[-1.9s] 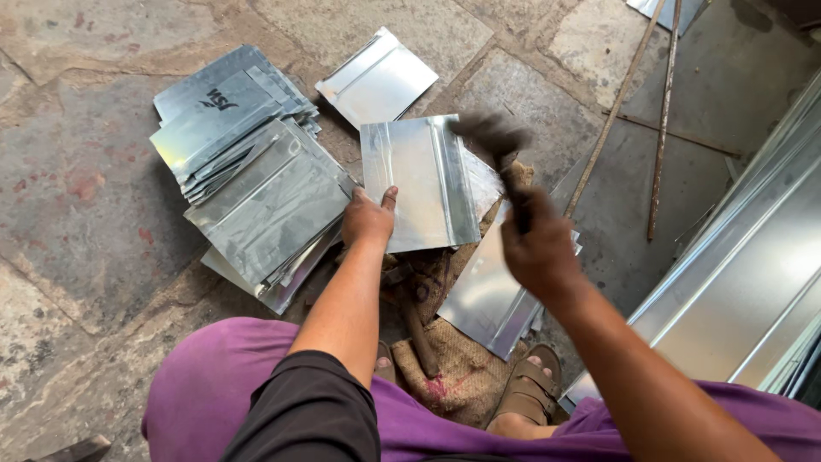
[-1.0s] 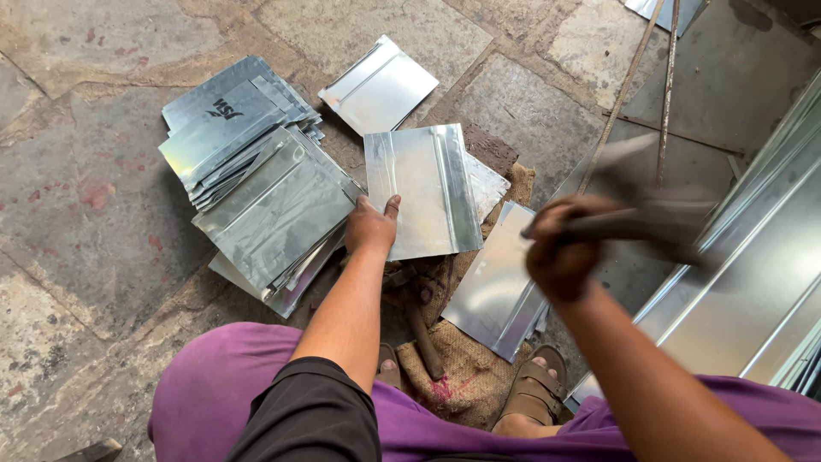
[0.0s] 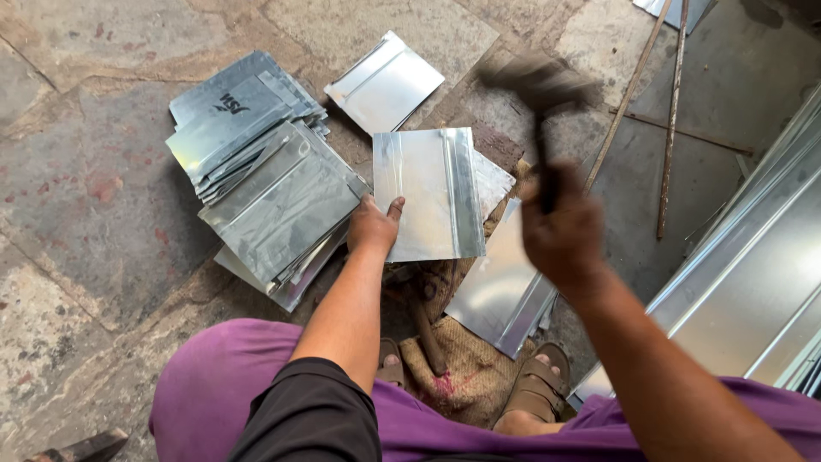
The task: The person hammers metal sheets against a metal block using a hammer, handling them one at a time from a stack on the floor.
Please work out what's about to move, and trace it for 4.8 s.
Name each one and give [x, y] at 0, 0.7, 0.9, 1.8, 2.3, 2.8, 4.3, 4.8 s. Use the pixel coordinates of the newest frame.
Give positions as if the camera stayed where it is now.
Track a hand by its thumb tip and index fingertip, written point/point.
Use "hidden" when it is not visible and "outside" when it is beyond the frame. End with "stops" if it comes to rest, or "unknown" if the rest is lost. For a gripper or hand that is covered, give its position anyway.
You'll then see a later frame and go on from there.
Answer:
hammer: [541, 128] [666, 119] [504, 200] [536, 132] [486, 179] [480, 210] [605, 81] [526, 128]
ridged metal sheet with logo on one side: [428, 195] [428, 202] [428, 202] [429, 208] [428, 207] [430, 216] [428, 218] [427, 224]
left hand: [403, 200]/[369, 203] [404, 205]/[371, 208] [403, 207]/[369, 206] [405, 211]/[373, 211] [404, 212]/[371, 208] [405, 218]/[374, 214] stops
right hand: [533, 198]/[537, 185] [570, 177]/[577, 179] [510, 235]/[510, 223] [534, 187]/[539, 182] [507, 220]/[510, 203] [501, 231]/[505, 217] [561, 157]/[567, 153] [531, 180]/[538, 173]

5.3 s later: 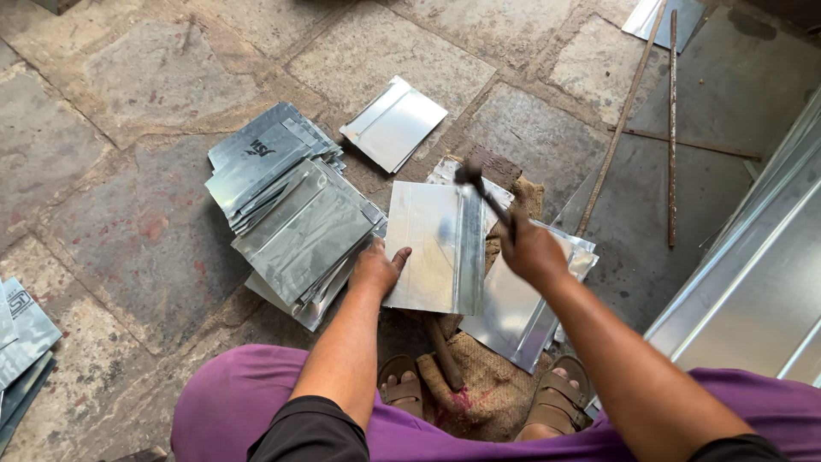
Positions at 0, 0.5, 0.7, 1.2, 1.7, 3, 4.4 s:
hammer: [489, 199] [488, 215] [507, 151] [492, 186] [488, 196] [495, 206] [705, 100]
ridged metal sheet with logo on one side: [435, 248] [436, 249] [435, 253] [433, 247] [432, 252] [421, 258] [419, 217]
left hand: [412, 251]/[381, 243] [413, 252]/[382, 244] [413, 252]/[382, 243] [411, 251]/[380, 244] [407, 252]/[384, 248] [381, 246]/[369, 252] [393, 214]/[372, 228]
right hand: [507, 231]/[514, 220] [509, 234]/[512, 219] [520, 199]/[525, 188] [508, 224]/[516, 206] [509, 233]/[515, 215] [506, 226]/[515, 232] [658, 163]/[657, 157]

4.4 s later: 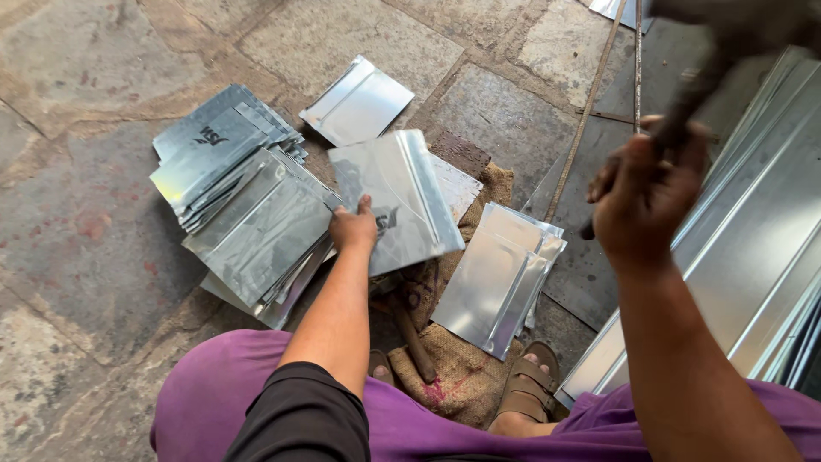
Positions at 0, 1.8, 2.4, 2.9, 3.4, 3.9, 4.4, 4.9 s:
hammer: [699, 83] [473, 228] [470, 238] [500, 225] [675, 239] [652, 135] [567, 128] [474, 204]
right hand: [650, 148]/[647, 142] [485, 248]/[488, 245] [492, 261]/[495, 252] [498, 245]/[501, 239] [532, 222]/[541, 215] [556, 196]/[562, 196] [549, 196]/[552, 197] [495, 243]/[498, 230]

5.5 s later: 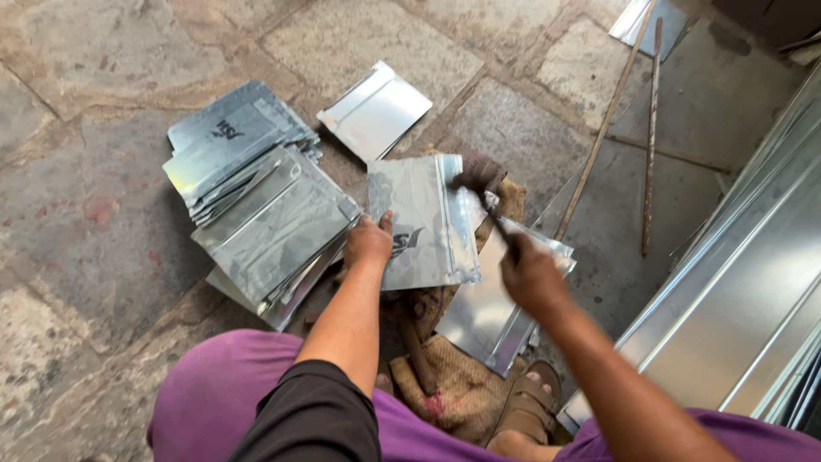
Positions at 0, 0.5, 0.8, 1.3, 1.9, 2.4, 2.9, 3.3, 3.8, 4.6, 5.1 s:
hammer: [491, 213] [476, 236] [680, 131] [539, 154] [525, 167] [491, 210] [478, 227] [707, 167] [593, 113] [567, 189] [576, 139]
ridged metal sheet with logo on one side: [422, 222] [422, 219] [424, 221] [425, 226] [422, 229] [427, 231] [425, 233] [424, 235] [423, 236] stops
right hand: [511, 257]/[516, 243] [499, 264]/[502, 248] [575, 195]/[581, 196] [542, 214]/[548, 205] [537, 217]/[544, 209] [508, 251]/[511, 242] [502, 255]/[506, 243] [579, 196]/[585, 196] [553, 188]/[558, 190] [521, 209]/[526, 200] [528, 192]/[537, 183]

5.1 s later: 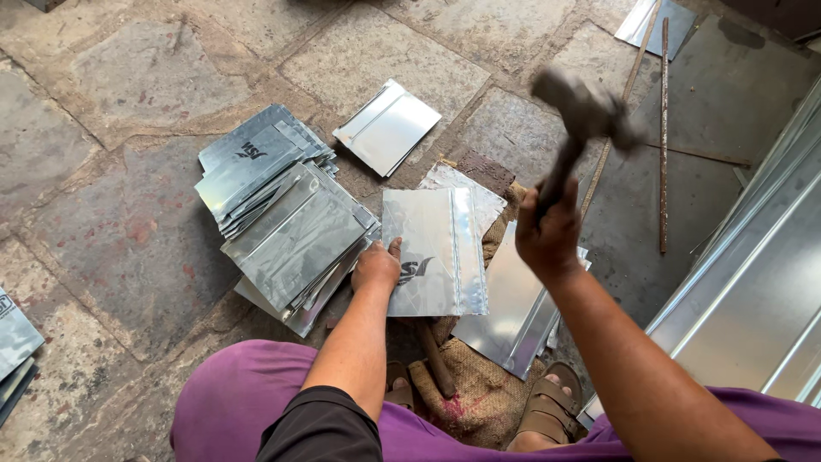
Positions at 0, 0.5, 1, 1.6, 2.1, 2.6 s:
hammer: [572, 145] [546, 127] [497, 163] [495, 163] [493, 178] [502, 208]
right hand: [528, 199]/[538, 190] [529, 194]/[538, 186] [513, 214]/[518, 201] [503, 222]/[511, 204] [499, 227]/[508, 206] [504, 243]/[511, 226]

